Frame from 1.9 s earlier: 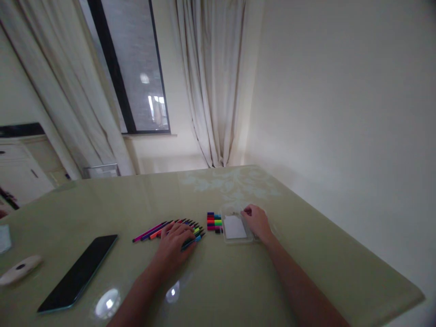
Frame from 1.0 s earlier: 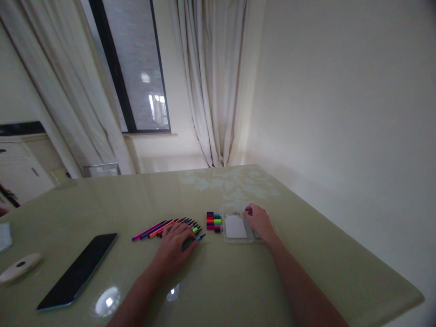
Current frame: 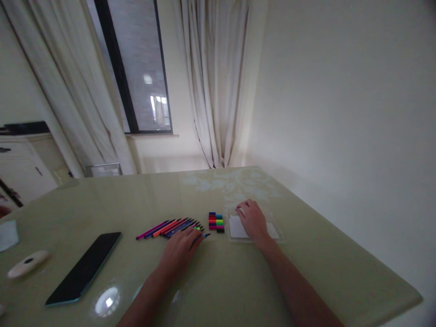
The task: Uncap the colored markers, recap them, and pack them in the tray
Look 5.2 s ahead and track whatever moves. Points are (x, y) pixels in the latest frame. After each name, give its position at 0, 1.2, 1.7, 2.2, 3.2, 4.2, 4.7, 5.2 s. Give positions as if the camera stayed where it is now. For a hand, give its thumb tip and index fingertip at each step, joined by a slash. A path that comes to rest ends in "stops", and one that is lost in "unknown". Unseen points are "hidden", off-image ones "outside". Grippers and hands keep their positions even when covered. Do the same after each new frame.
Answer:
light blue marker: (199, 239) (196, 233) (199, 234) (210, 249) (219, 274) stops
dark green marker: (196, 236) (196, 236) (196, 236) (196, 236) (195, 238) (197, 232) (199, 234) (219, 261)
light blue marker cap: (219, 216) (217, 223) (211, 228) (223, 243) (235, 262) stops
dark green marker cap: (219, 219) (219, 219) (219, 219) (219, 219) (219, 219) (212, 224) (209, 229) (231, 254)
left hand: (200, 237)/(202, 237) (201, 232)/(202, 229) (203, 234)/(203, 233) (214, 249)/(211, 253) (194, 237)/(193, 239) (197, 232)/(198, 233) (201, 232)/(202, 234) (220, 262)/(218, 263)
right hand: (238, 210)/(236, 210) (219, 221)/(215, 221) (214, 226)/(209, 226) (219, 220)/(215, 222) (221, 218)/(220, 219) (216, 222)/(212, 221) (212, 227)/(209, 227) (223, 220)/(220, 222)

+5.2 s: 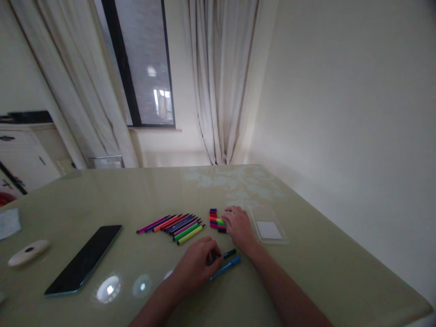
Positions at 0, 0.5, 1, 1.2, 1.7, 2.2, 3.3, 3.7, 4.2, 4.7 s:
yellow-green marker: (190, 235) (193, 233) (194, 230) (195, 228) (200, 229) (202, 233) (212, 262) stops
bright green marker: (187, 233) hidden hidden hidden hidden hidden (191, 232) (199, 228) (200, 229) (203, 233)
yellow-green marker cap: (220, 220) (220, 220) (218, 216) (215, 219) (212, 223) (211, 228) (228, 253) stops
left hand: (220, 260)/(219, 261) (194, 231)/(195, 233) (194, 230)/(193, 232) (196, 229)/(195, 231) (200, 230)/(202, 229) (205, 230)/(204, 233) (190, 232)/(190, 234) (198, 228)/(199, 229) (200, 229)/(200, 230) (206, 232)/(205, 236)
right hand: (224, 217)/(221, 219) (223, 217)/(221, 220) (222, 215)/(219, 218) (220, 218)/(216, 220) (216, 217)/(213, 218) (213, 223)/(211, 223) (223, 218)/(221, 221) (220, 217)/(216, 219) (218, 218)/(213, 221) (215, 217)/(212, 222)

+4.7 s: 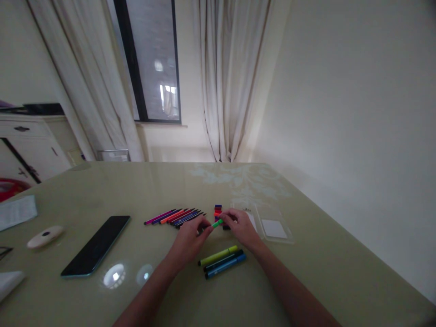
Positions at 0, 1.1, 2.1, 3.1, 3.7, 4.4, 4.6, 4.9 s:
bright green marker: (208, 228) (215, 250) stops
orange marker: (174, 216) (173, 216) (203, 219) (216, 245) stops
magenta marker: (159, 217) (159, 217) (159, 217) (159, 217) (164, 212) (190, 211) (199, 218) (203, 221)
bright green marker cap: (219, 223) (230, 244) stops
orange marker cap: (217, 214) (224, 215) (218, 215) (226, 240) stops
magenta marker cap: (218, 222) (218, 222) (218, 222) (218, 221) (220, 214) (219, 212) (219, 212) (215, 217)
left hand: (211, 227)/(210, 231) (162, 217)/(168, 216) (199, 219)/(201, 220) (205, 230)/(204, 236) (159, 211)/(160, 211) (186, 211)/(189, 211) (200, 217)/(203, 217) (204, 221)/(206, 220)

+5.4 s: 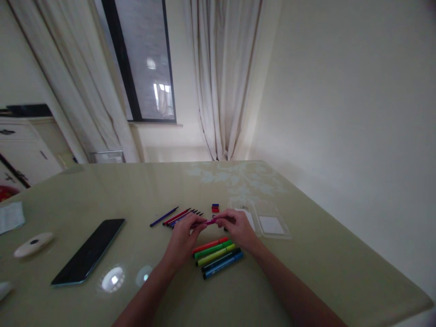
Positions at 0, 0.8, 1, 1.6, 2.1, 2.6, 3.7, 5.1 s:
magenta marker: (203, 224) (208, 227) (210, 230) (209, 226) (210, 227) (209, 222) (209, 244) (209, 244)
pink marker: (189, 222) (189, 222) (189, 222) (189, 222) (189, 222) (189, 222) (195, 226) (204, 226)
magenta marker cap: (212, 222) (213, 228) (214, 229) hidden hidden hidden (223, 236) (223, 236)
left hand: (206, 223)/(207, 224) (210, 231)/(211, 231) (211, 234)/(208, 233) (208, 230)/(208, 233) (209, 231)/(206, 231) (210, 228)/(210, 227) (195, 224)/(195, 225) (207, 224)/(209, 226)
right hand: (217, 220)/(213, 219) (212, 224)/(215, 227) (212, 225)/(217, 228) (211, 224)/(212, 227) (211, 224)/(213, 228) (214, 217)/(213, 223) (221, 219)/(222, 222) (219, 217)/(214, 219)

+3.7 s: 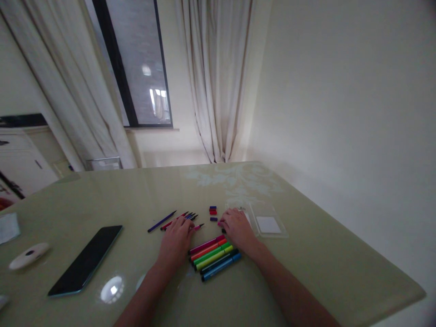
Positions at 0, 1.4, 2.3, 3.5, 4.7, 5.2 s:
pink marker: (193, 230) (202, 229) (204, 245) stops
purple marker: (161, 222) (161, 222) (162, 217) (202, 225) (202, 235) (202, 235)
pink marker cap: (221, 223) (212, 224) (218, 237) stops
purple marker cap: (213, 219) (213, 219) (217, 219) (214, 218) (216, 228) (216, 228)
left hand: (193, 228)/(194, 229) (206, 227)/(207, 229) (160, 219)/(161, 219) (201, 226)/(204, 227) (166, 221)/(168, 223) (166, 217)/(169, 217)
right hand: (219, 222)/(220, 224) (217, 220)/(212, 222) (217, 220)/(215, 223) (216, 217)/(215, 216) (222, 220)/(219, 223) (219, 214)/(217, 216)

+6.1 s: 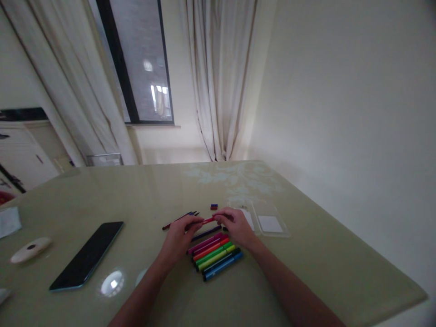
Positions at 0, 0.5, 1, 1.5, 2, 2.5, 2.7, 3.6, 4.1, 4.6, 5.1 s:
red marker: (201, 223) (207, 237) (203, 240) stops
brown marker: (175, 222) (175, 222) (178, 220) (196, 217) (201, 222) (201, 236) stops
dark blue marker: (182, 221) (182, 221) (182, 221) (182, 221) (182, 220) (183, 220) (183, 220) (199, 219) (200, 221) (202, 226) (202, 226)
black marker: (185, 222) (185, 222) (185, 222) (185, 222) (185, 222) (185, 222) (185, 222) (185, 222) (185, 222) (190, 222) (201, 219)
red marker cap: (213, 219) (215, 225) (217, 232) stops
brown marker cap: (214, 208) (213, 209) (220, 213) (216, 211) (212, 219) (214, 229) stops
dark blue marker cap: (214, 205) (214, 205) (214, 205) (214, 205) (214, 205) (214, 206) (216, 209) (217, 213) (213, 219) stops
black marker cap: (225, 229) (225, 229) (225, 229) (225, 229) (225, 229) (225, 229) (225, 229) (225, 229) (225, 229) (225, 227) (222, 212)
left hand: (201, 223)/(205, 222) (207, 232)/(208, 233) (168, 220)/(170, 222) (190, 218)/(193, 217) (197, 222)/(200, 222) (184, 221)/(185, 222) (179, 222)/(178, 223) (195, 218)/(196, 219) (199, 220)/(200, 222) (192, 221)/(193, 225) (195, 220)/(196, 219)
right hand: (215, 216)/(211, 218) (216, 213)/(211, 208) (219, 215)/(217, 216) (216, 212)/(212, 212) (215, 218)/(211, 218) (214, 207)/(212, 207) (216, 211)/(213, 210) (218, 214)/(215, 212) (215, 217)/(213, 216) (226, 227)/(224, 228) (223, 216)/(220, 214)

